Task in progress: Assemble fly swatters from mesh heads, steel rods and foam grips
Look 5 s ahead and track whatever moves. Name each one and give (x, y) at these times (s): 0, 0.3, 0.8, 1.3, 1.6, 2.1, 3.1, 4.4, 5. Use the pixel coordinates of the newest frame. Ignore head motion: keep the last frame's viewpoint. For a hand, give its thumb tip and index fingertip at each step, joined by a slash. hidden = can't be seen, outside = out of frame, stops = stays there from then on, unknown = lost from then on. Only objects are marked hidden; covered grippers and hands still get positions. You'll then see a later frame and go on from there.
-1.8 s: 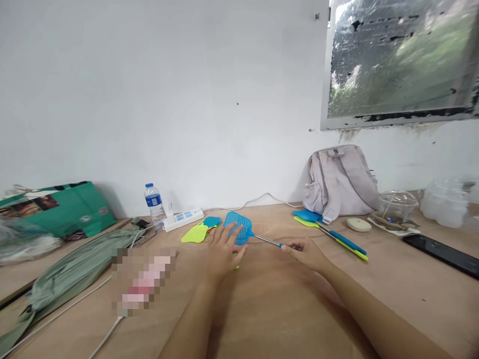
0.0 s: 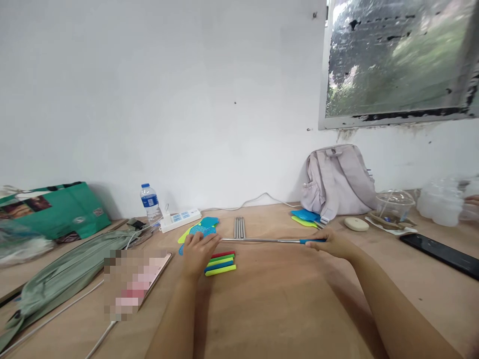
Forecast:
blue fly swatter: (251, 240) (249, 242) (252, 249) (252, 245) (252, 245) (253, 244) (259, 247) (253, 245) (275, 232)
left hand: (218, 240)/(223, 238) (220, 241)/(225, 238) (243, 249)/(247, 247) (219, 243)/(222, 250) (214, 243)/(217, 250) (211, 245)/(214, 251) (209, 247)/(213, 253) (209, 248)/(209, 253) (222, 247)/(222, 228)
right hand: (305, 247)/(307, 252) (302, 250)/(298, 250) (278, 257)/(281, 258) (295, 244)/(291, 247) (299, 242)/(297, 247) (308, 239)/(307, 246) (321, 237)/(321, 243) (311, 241)/(314, 247) (331, 233)/(336, 238)

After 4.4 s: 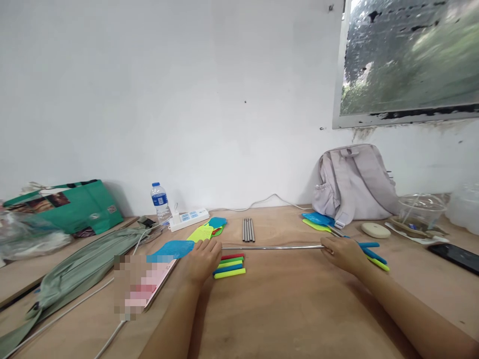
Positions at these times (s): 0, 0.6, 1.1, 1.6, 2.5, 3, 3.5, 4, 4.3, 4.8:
blue fly swatter: (263, 247) (285, 234) (287, 238) (278, 239) (276, 238) (280, 254) (281, 271) (267, 251) (268, 243) (265, 254)
left hand: (218, 248)/(218, 253) (232, 248)/(232, 228) (202, 238)/(200, 232) unknown
right hand: (326, 246)/(328, 251) (348, 237)/(354, 244) (351, 235)/(356, 241) (356, 235)/(361, 238) (367, 227)/(376, 226) unknown

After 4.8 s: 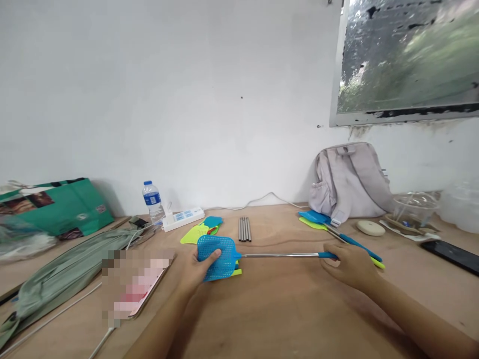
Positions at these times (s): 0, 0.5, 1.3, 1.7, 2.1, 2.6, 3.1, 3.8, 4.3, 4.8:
blue fly swatter: (262, 255) (267, 270) (320, 214) (330, 225) (339, 232) stops
steel telescopic rod: (249, 228) (249, 228) (249, 228) (249, 228) (249, 228) (248, 229) (267, 231) (295, 269) (289, 273) (299, 291)
yellow-green foam grip: (235, 272) (235, 272) (235, 272) (235, 272) (235, 272) (225, 275) (236, 275) (252, 274) (261, 282) (274, 296)
left hand: (221, 250)/(217, 248) (246, 259)/(241, 256) (186, 245)/(187, 244) (198, 248)/(199, 248) (216, 253)/(220, 253) (232, 277)/(238, 274) unknown
right hand: (326, 259)/(327, 261) (317, 280)/(317, 285) (346, 236)/(347, 233) (345, 239)/(341, 234) (267, 262)/(262, 256) (251, 245)/(250, 243) (269, 235)/(272, 236) (280, 265)/(277, 268) (278, 266)/(272, 265) (273, 283)/(268, 275)

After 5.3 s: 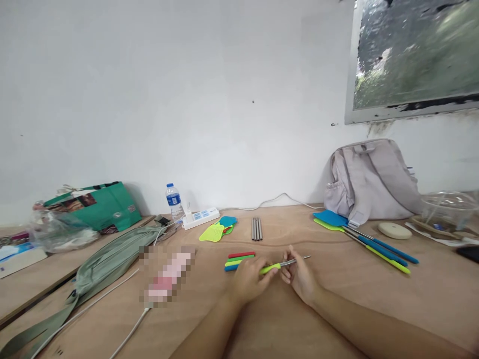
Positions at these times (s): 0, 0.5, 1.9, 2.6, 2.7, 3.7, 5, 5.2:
steel telescopic rod: (287, 262) (294, 272) (320, 248) (304, 253) (302, 252) (294, 251) stops
yellow-green foam grip: (270, 268) (279, 276) (302, 256) (328, 285) (328, 285) (314, 259) stops
yellow-green mesh swatter head: (212, 232) (212, 232) (221, 230) (230, 234) (236, 236) (259, 247) stops
left hand: (275, 270)/(273, 272) (283, 280)/(281, 283) (226, 235)/(221, 236) (222, 236)/(224, 237) (228, 237)/(229, 238) (257, 244)/(253, 239) (255, 244)/(250, 238) (258, 248)/(253, 240)
right hand: (288, 248)/(288, 258) (301, 263)/(299, 269) (302, 249)/(313, 252) (299, 258)/(303, 257) (299, 260)/(302, 258) (304, 257)/(300, 258) (304, 260)/(304, 266) (304, 257)/(307, 263)

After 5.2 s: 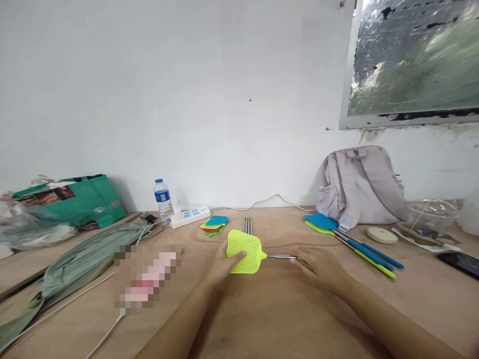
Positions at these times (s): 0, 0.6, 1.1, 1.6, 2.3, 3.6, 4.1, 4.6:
steel telescopic rod: (284, 257) (282, 262) (278, 267) (279, 263) (276, 253) (256, 249) (252, 246) (236, 248)
yellow-green foam grip: (305, 262) (301, 270) (297, 268) (294, 267) (302, 257) (310, 255) (307, 252) (295, 258)
yellow-green mesh swatter head: (245, 251) (246, 252) (245, 251) (238, 249) (224, 246) (172, 245) (167, 239) (141, 239)
left hand: (247, 251)/(242, 242) (249, 255)/(241, 240) (247, 254)/(240, 238) (263, 265)/(269, 260) (246, 255)/(252, 250) (238, 250)/(243, 248) (232, 246)/(233, 246) (256, 257)/(265, 253)
right hand: (293, 261)/(296, 267) (289, 266)/(290, 275) (285, 271)/(289, 283) (287, 270)/(286, 275) (298, 258)/(298, 261) (308, 255)/(310, 259) (305, 254)/(305, 258) (295, 260)/(299, 267)

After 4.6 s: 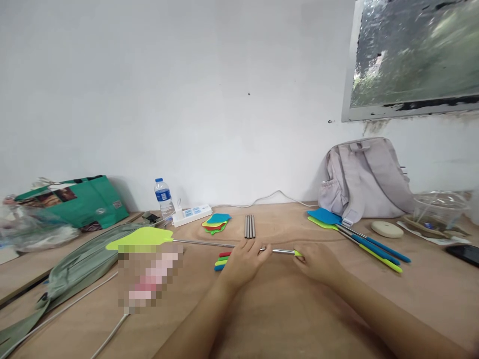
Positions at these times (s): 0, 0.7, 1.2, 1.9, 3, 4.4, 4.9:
steel telescopic rod: (238, 246) (242, 240) (248, 241) (271, 237) (308, 230) (296, 236) (286, 238)
yellow-green foam grip: (299, 254) (328, 240) (344, 239) (367, 237) (417, 234) hidden hidden
yellow-green mesh swatter head: (142, 239) (116, 241) (114, 243) (151, 238) (191, 225) (198, 233) (195, 237)
left hand: (259, 255)/(268, 250) (225, 242)/(232, 242) (220, 242)/(226, 242) (223, 240)/(233, 229) (184, 229)/(178, 220) (193, 230)/(192, 227) (195, 234)/(195, 232)
right hand: (299, 256)/(303, 264) (327, 239)/(331, 244) (340, 236)/(344, 240) (357, 234)/(360, 234) (399, 224)/(411, 227) unknown

